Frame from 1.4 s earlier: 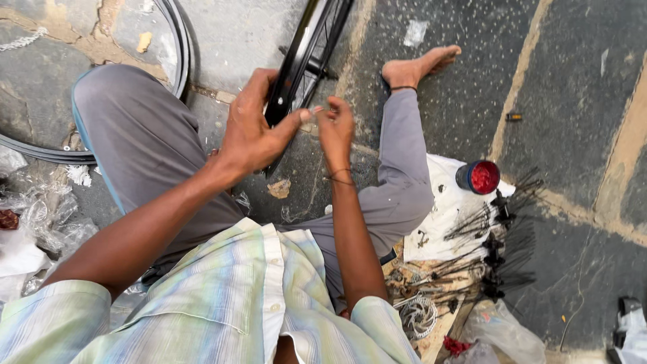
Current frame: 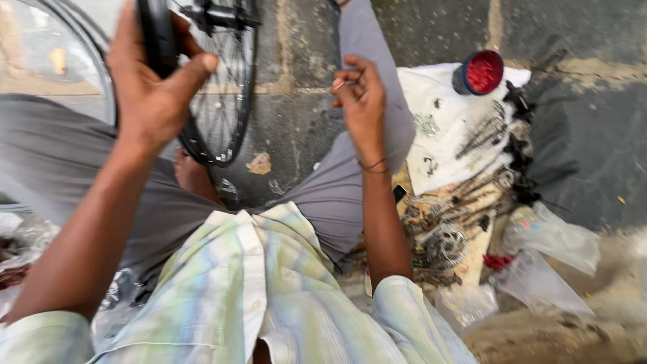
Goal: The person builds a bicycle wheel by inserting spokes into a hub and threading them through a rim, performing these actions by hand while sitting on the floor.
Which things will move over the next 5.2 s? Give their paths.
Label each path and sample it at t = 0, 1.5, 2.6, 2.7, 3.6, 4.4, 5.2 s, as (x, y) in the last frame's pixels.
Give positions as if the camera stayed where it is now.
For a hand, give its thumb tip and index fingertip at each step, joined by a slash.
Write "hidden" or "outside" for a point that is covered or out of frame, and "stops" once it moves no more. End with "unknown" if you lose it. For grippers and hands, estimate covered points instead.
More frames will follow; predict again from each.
black spoked bicycle wheel: (204, 35) (203, 45) (162, 59) (154, 58) (151, 50) (154, 42) (165, 22)
left hand: (210, 58)/(176, 35) (203, 96)/(172, 74) (228, 104)/(194, 82) (224, 103)/(194, 84) (156, 98)/(138, 55) (158, 93)/(139, 50) (186, 112)/(133, 55)
right hand: (339, 80)/(347, 58) (415, 139)/(418, 140) (194, 81)/(157, 43) (183, 88)/(120, 41) (212, 99)/(190, 88) (205, 91)/(186, 77) (219, 65)/(210, 49)

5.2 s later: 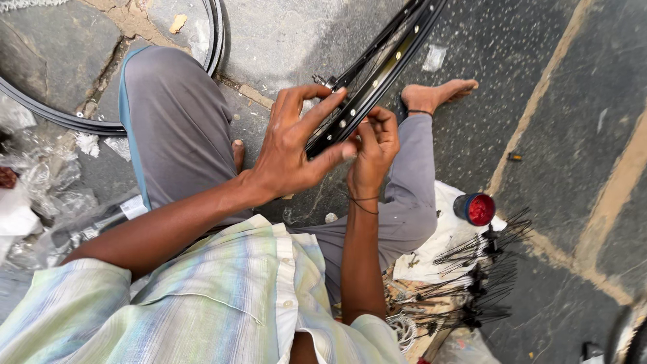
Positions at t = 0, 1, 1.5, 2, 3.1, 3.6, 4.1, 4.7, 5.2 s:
black spoked bicycle wheel: (359, 83) (406, 116) (418, 105) (337, 99) (312, 84) (325, 83) (325, 83) (324, 80) (442, 75)
left hand: (345, 147)/(341, 95) (336, 144)/(322, 126) (351, 166)/(335, 123) (363, 156)/(346, 128) (304, 122)/(310, 84) (303, 124)/(310, 85) (304, 124)/(311, 85) (315, 82)/(323, 51) (304, 31)/(309, 19)
right hand: (359, 121)/(360, 108) (432, 235)/(437, 236) (429, 238)/(433, 244) (393, 143)/(392, 131) (321, 130)/(311, 102) (312, 141)/(310, 103) (314, 128)/(303, 106) (325, 126)/(334, 98) (500, 103)/(498, 106)

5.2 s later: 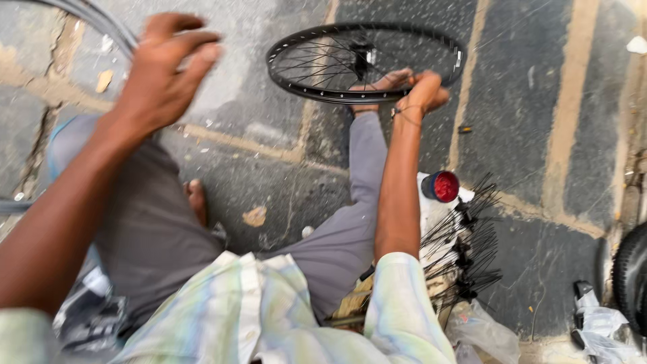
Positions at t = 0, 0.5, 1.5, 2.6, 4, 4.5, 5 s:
black spoked bicycle wheel: (364, 63) (446, 70) (419, 114) stops
bare black bicycle rim: (30, 91) (30, 91) (30, 91) (91, 29) (149, 85) stops
black hub with loose spokes: (464, 213) (464, 213) (464, 213) (464, 213) (442, 202) (443, 202) (454, 206)
right hand: (425, 76)/(424, 78) (449, 115)/(439, 117) (248, 191)/(250, 182) (280, 184)/(282, 176) (398, 222)/(408, 231) (415, 227)/(413, 232) (433, 221)/(432, 233)

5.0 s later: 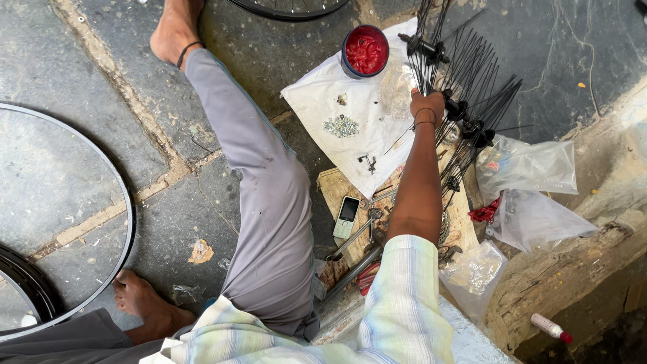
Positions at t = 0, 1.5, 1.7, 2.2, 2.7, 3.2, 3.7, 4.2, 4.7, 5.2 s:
black hub with loose spokes: (426, 50) outside outside outside outside outside outside outside outside outside

